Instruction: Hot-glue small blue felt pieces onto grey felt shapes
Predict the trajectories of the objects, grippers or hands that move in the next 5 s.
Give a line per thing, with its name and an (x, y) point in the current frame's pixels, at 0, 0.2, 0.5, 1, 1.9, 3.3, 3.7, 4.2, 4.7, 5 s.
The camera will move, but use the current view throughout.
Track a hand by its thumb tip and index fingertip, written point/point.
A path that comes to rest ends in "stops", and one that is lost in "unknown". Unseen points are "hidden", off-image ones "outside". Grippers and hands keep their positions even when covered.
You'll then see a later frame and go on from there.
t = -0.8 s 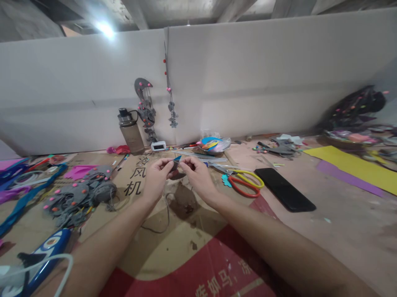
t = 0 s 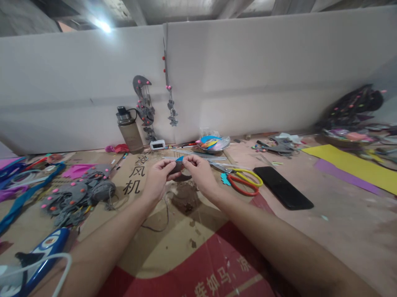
grey felt shape with blue piece and string: (176, 167) (176, 167) (176, 169) (179, 167) (169, 164) (155, 155) (160, 158) (176, 165) (178, 171) (178, 171)
left hand: (176, 162)/(176, 163) (176, 162)/(176, 163) (175, 165)/(177, 164) (182, 169)/(178, 163) (169, 157)/(163, 159) (144, 146)/(143, 144) (155, 148)/(149, 153) (175, 157)/(172, 159) (180, 161)/(179, 160) (181, 161)/(179, 161)
right hand: (184, 160)/(183, 163) (183, 161)/(183, 165) (182, 163)/(182, 167) (183, 162)/(183, 165) (175, 173)/(170, 174) (156, 206)/(152, 210) (168, 191)/(177, 201) (184, 161)/(183, 152) (185, 162)/(183, 158) (184, 162)/(184, 159)

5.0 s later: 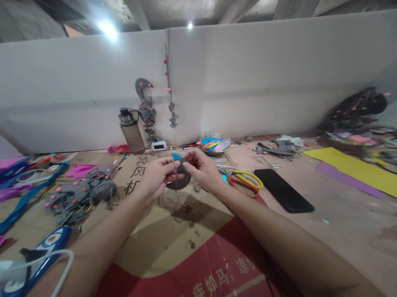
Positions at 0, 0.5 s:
grey felt shape with blue piece and string: (178, 172) (177, 160)

